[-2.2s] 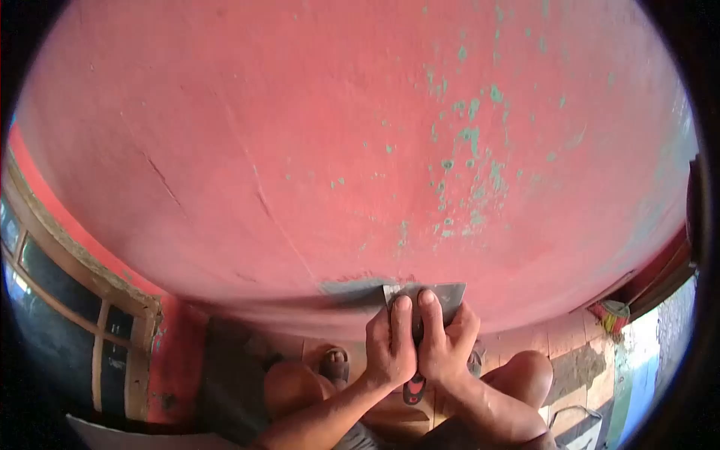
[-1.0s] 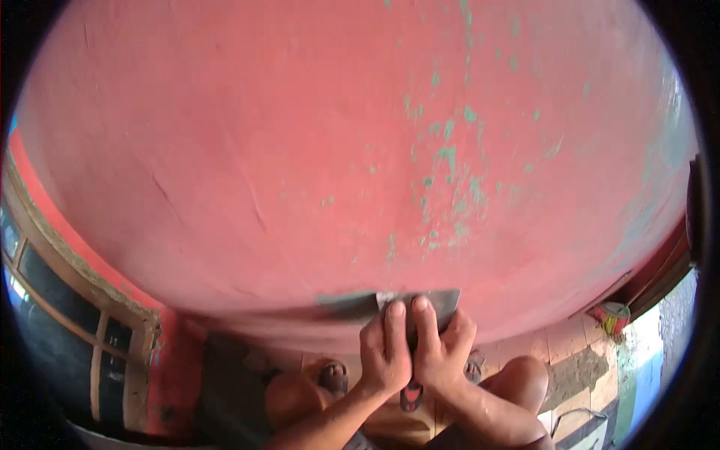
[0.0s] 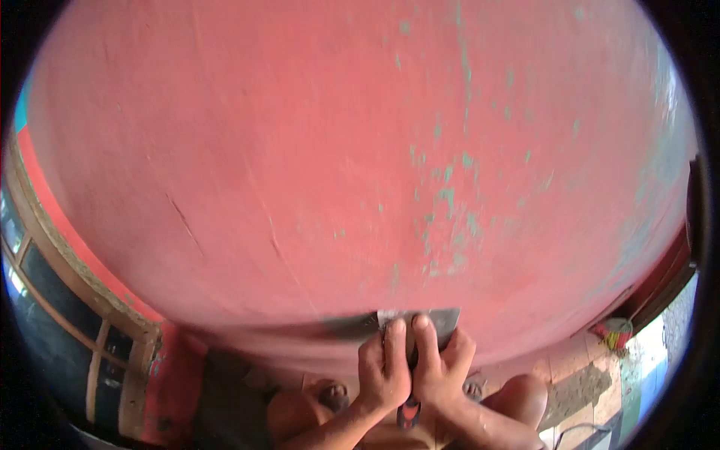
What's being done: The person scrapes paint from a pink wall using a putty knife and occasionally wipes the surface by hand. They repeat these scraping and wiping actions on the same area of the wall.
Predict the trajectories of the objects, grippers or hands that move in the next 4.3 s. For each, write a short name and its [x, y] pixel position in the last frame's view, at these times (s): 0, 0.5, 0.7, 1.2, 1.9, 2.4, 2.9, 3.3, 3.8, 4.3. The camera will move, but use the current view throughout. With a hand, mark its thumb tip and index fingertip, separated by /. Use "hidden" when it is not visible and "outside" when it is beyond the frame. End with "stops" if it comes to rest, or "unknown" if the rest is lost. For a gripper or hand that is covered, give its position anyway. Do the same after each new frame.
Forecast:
left hand: [398, 323]/[409, 340] [399, 325]/[409, 338] [397, 325]/[409, 339] [406, 357]/[409, 353] [400, 341]/[412, 348] [404, 338]/[416, 346] [402, 330]/[414, 339] [404, 338]/[411, 347] [407, 331]/[412, 344] [407, 331]/[414, 346]
right hand: [426, 316]/[419, 328] [428, 326]/[414, 330] [428, 331]/[413, 333] [427, 335]/[413, 343] [425, 329]/[416, 341] [424, 333]/[416, 342] [426, 326]/[420, 331] [425, 334]/[420, 337] [430, 326]/[424, 334] [433, 330]/[426, 336]

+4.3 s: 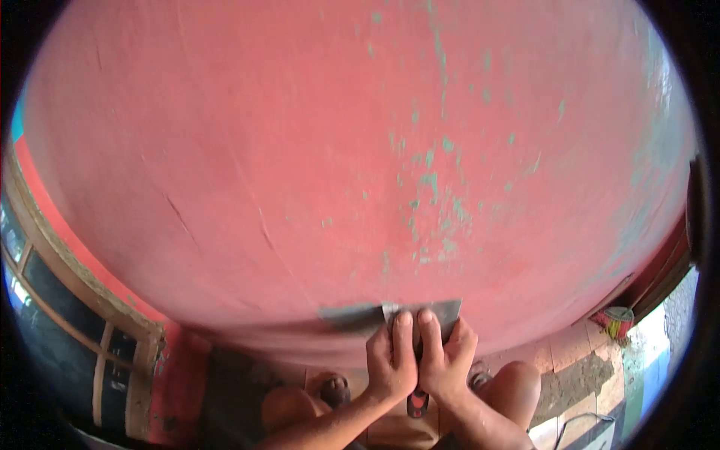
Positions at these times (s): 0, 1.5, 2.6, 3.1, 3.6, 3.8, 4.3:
putty knife with red and black handle: [419, 345] [419, 347] [418, 347] [420, 348] [419, 347] [417, 352] [402, 346]
left hand: [403, 319]/[411, 335] [406, 312]/[413, 333] [403, 326]/[410, 333] [403, 323]/[412, 338] [403, 324]/[412, 338] [403, 327]/[409, 342] [386, 326]/[396, 337]

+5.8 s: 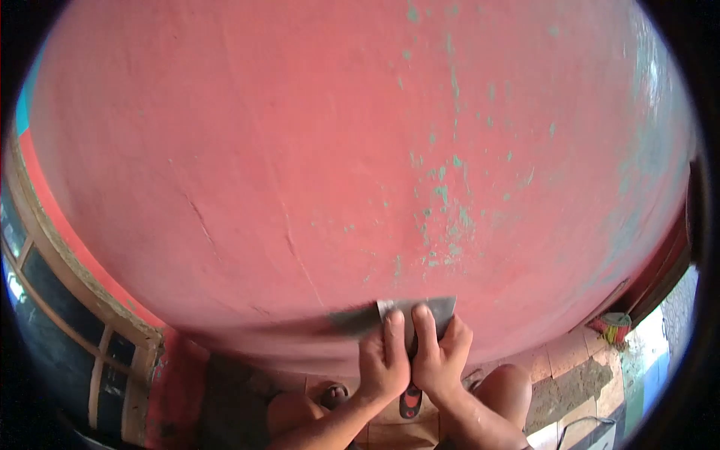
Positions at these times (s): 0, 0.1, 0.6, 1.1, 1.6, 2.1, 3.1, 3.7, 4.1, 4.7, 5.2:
putty knife with red and black handle: [412, 343] [411, 342] [411, 336] [443, 350] [516, 340] [535, 341] [513, 364] [415, 353] [379, 350] stops
left hand: [396, 316]/[405, 337] [394, 318]/[402, 340] [394, 310]/[402, 326] [402, 334]/[407, 352] [413, 327]/[413, 295] [357, 319]/[320, 282] [419, 392]/[412, 386] [386, 324]/[412, 331] [359, 323]/[380, 332] [363, 320]/[382, 337] [359, 315]/[379, 334]
right hand: [423, 309]/[417, 319] [424, 318]/[418, 327] [425, 302]/[419, 316] [455, 313]/[443, 324] [536, 303]/[520, 303] [561, 305]/[545, 306] [535, 322]/[515, 329] [420, 316]/[411, 328] [384, 320]/[380, 329] [392, 324]/[389, 331] [388, 318]/[383, 323]

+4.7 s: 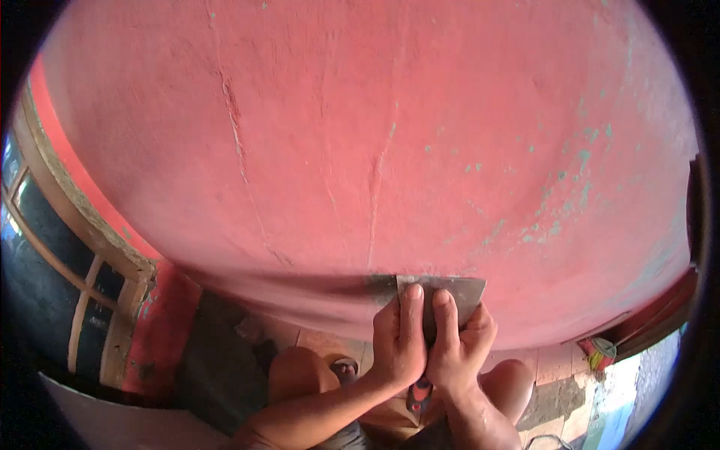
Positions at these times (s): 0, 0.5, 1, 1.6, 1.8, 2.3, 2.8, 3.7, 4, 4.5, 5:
left hand: [413, 290]/[428, 313] [413, 284]/[428, 310] [419, 287]/[429, 311] [409, 310]/[420, 304] [408, 305]/[419, 308] [415, 297]/[426, 311] [413, 297]/[424, 312] [402, 288]/[420, 308] [398, 289]/[413, 309] [417, 291]/[424, 314] [425, 299]/[430, 313]
right hand: [449, 301]/[438, 308] [449, 294]/[437, 298] [453, 293]/[440, 301] [449, 303]/[435, 306] [442, 296]/[434, 301] [450, 296]/[443, 300] [443, 297]/[436, 302] [439, 294]/[432, 300] [435, 291]/[430, 297] [451, 295]/[440, 303] [458, 298]/[447, 301]

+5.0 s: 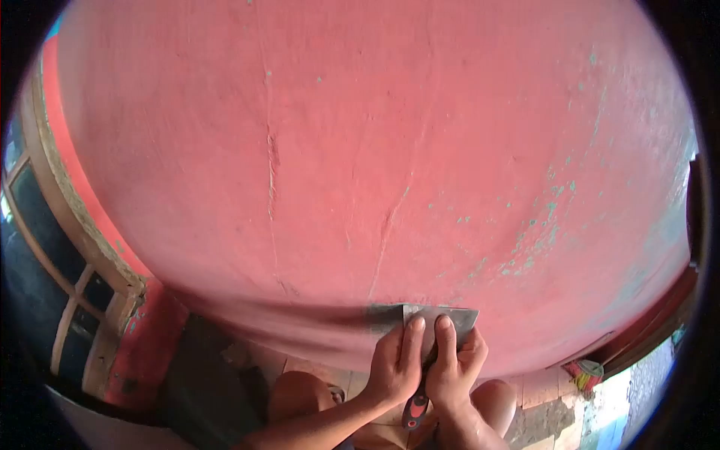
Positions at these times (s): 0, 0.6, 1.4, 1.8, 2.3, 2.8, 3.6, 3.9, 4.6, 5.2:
putty knife with red and black handle: [430, 352] [444, 351] [446, 358] [446, 340] [480, 350] [540, 344] [549, 350] [554, 355] [435, 377] [431, 367]
left hand: [418, 324]/[421, 336] [437, 335]/[440, 343] [440, 334]/[441, 348] [435, 322]/[436, 342] [424, 353]/[421, 351] [459, 379]/[465, 334] [423, 392]/[404, 396] [412, 392]/[392, 403] [438, 362]/[427, 370] [439, 346]/[426, 356]
right hand: [447, 321]/[436, 325] [461, 320]/[451, 326] [465, 323]/[455, 328] [465, 308]/[457, 316] [499, 320]/[491, 320] [567, 318]/[555, 317] [581, 323]/[568, 326] [578, 327]/[568, 322] [463, 349]/[451, 349] [449, 341]/[435, 342]

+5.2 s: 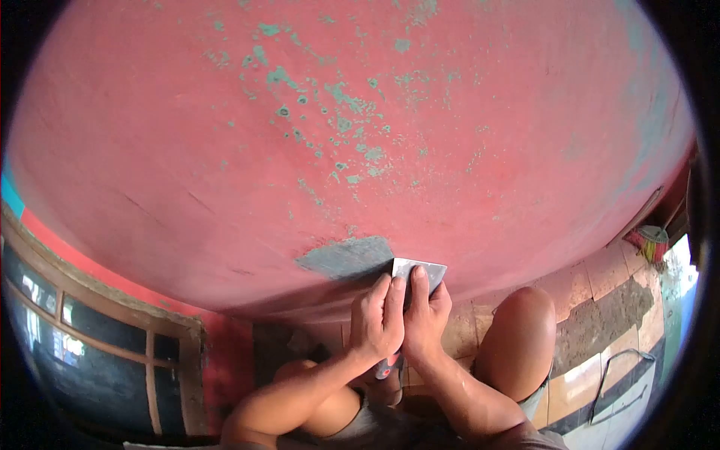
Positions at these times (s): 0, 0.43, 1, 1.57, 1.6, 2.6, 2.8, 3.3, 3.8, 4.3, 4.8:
putty knife with red and black handle: [406, 306] [411, 300] [415, 306] [420, 303] [420, 302] [427, 303] [426, 297] [426, 295] [429, 299] [434, 302] [430, 294]
left hand: [400, 282]/[397, 295] [400, 277]/[406, 284] [403, 272]/[412, 282] [406, 272]/[418, 277] [406, 270]/[417, 277] [412, 273]/[421, 286] [408, 269]/[420, 284] [407, 265]/[421, 280] [409, 270]/[427, 279] [414, 276]/[432, 287] [414, 273]/[425, 285]
right hand: [419, 270]/[410, 274] [421, 267]/[421, 269] [423, 267]/[423, 267] [427, 266]/[428, 267] [427, 265]/[428, 267] [432, 269]/[436, 267] [432, 264]/[437, 264] [431, 259]/[435, 259] [431, 263]/[436, 263] [433, 267]/[437, 268] [429, 262]/[436, 261]

